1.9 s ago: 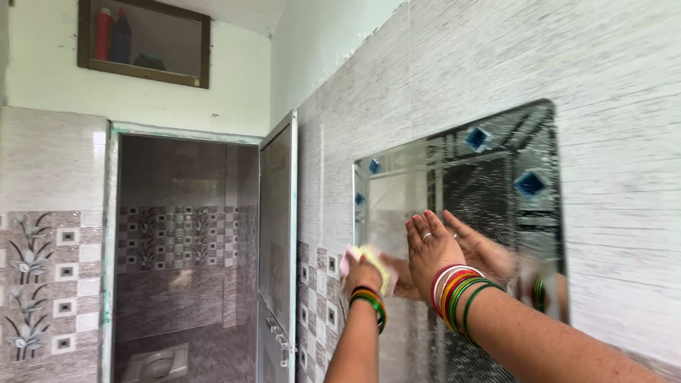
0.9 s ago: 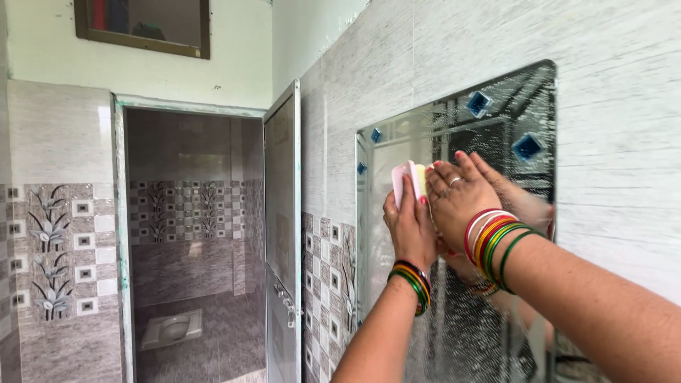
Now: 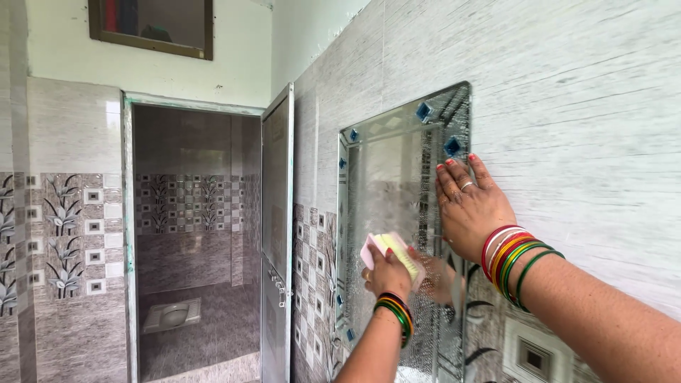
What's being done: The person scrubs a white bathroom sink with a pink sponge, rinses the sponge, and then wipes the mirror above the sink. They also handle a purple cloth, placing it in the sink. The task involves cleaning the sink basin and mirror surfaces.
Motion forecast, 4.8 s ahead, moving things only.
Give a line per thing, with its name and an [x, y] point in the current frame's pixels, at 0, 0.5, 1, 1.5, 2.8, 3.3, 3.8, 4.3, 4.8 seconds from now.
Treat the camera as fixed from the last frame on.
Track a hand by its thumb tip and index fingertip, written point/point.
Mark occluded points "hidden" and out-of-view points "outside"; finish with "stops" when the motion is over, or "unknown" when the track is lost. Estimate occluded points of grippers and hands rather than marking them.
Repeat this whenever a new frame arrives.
pink scrub brush with yellow bristles: [385, 253] [419, 222] [426, 231] [405, 292] [345, 270] [342, 310] [347, 364] [379, 374] outside
left hand: [388, 253]/[369, 245] [422, 226]/[403, 209] [440, 260]/[421, 224] [415, 301]/[393, 274] [348, 274]/[335, 263] [345, 310]/[333, 301] [354, 352]/[341, 363] [381, 365]/[361, 367] [405, 377]/[378, 360]
right hand: [448, 222]/[438, 173] [485, 205]/[475, 175] [457, 235]/[455, 217] [439, 251]/[437, 234] [364, 287]/[363, 261] [371, 294]/[368, 268] [386, 296]/[377, 273] [417, 307]/[404, 280] [444, 321]/[426, 294]

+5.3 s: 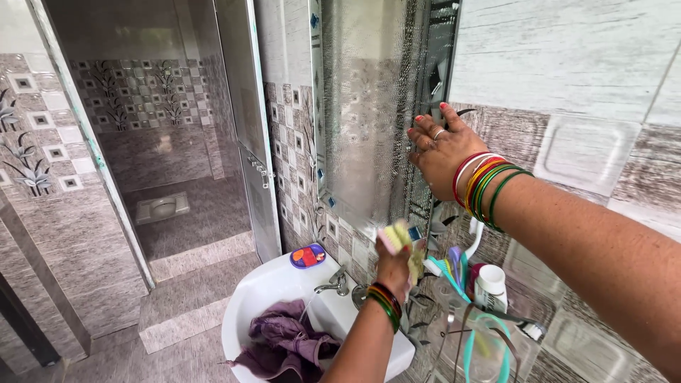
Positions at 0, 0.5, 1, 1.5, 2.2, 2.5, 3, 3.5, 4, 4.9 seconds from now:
pink scrub brush with yellow bristles: [397, 244] [397, 241] [406, 205] [408, 188] [392, 190] [379, 239] [394, 211] [468, 85] outside [459, 1]
left hand: [403, 248]/[380, 229] [414, 240]/[389, 219] [422, 208]/[397, 191] [424, 190]/[390, 169] [405, 194]/[386, 182] [386, 234]/[382, 232] [405, 219]/[382, 201] [481, 114]/[484, 65] outside [477, 24]/outside
right hand: [437, 179]/[414, 156] [435, 183]/[414, 160] [433, 184]/[416, 161] [431, 169]/[419, 149] [433, 171]/[426, 151] [428, 175]/[418, 157] [439, 133]/[427, 118] outside outside outside

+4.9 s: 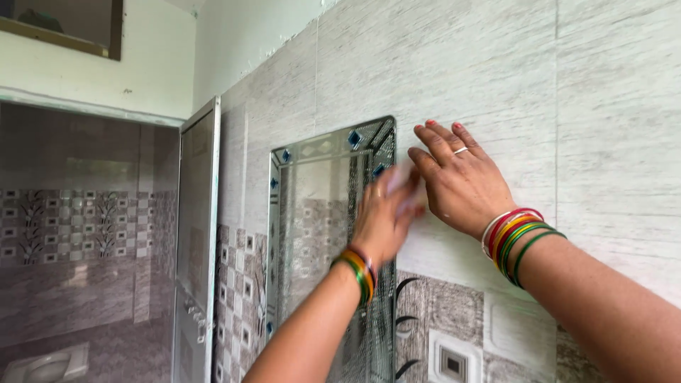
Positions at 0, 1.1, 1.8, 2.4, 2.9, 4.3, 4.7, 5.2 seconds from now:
pink scrub brush with yellow bristles: [400, 189] [332, 337] outside outside outside outside outside outside
left hand: [416, 207]/[415, 176] [333, 344]/[322, 324] outside outside outside outside outside outside
right hand: [430, 177]/[412, 146] [363, 321]/[351, 303] [349, 348]/[331, 327] outside outside outside outside outside

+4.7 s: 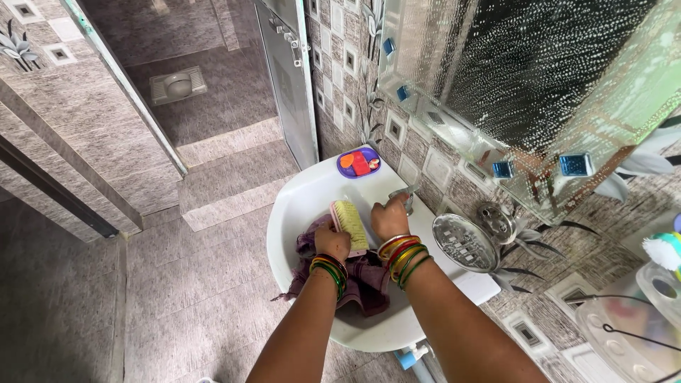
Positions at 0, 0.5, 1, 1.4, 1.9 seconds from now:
pink scrub brush with yellow bristles: [348, 227] [363, 225] [411, 241] [414, 230] hidden
purple cloth: [356, 279] [348, 271] [345, 268] [344, 269] [351, 206]
left hand: [346, 233]/[343, 225] [343, 242]/[341, 236] [355, 288]/[338, 257] [339, 250]/[337, 244] [341, 199]/[316, 139]
right hand: [375, 204]/[391, 194] [365, 244]/[377, 216] [425, 253]/[416, 216] [357, 259]/[373, 217] [361, 197]/[357, 162]

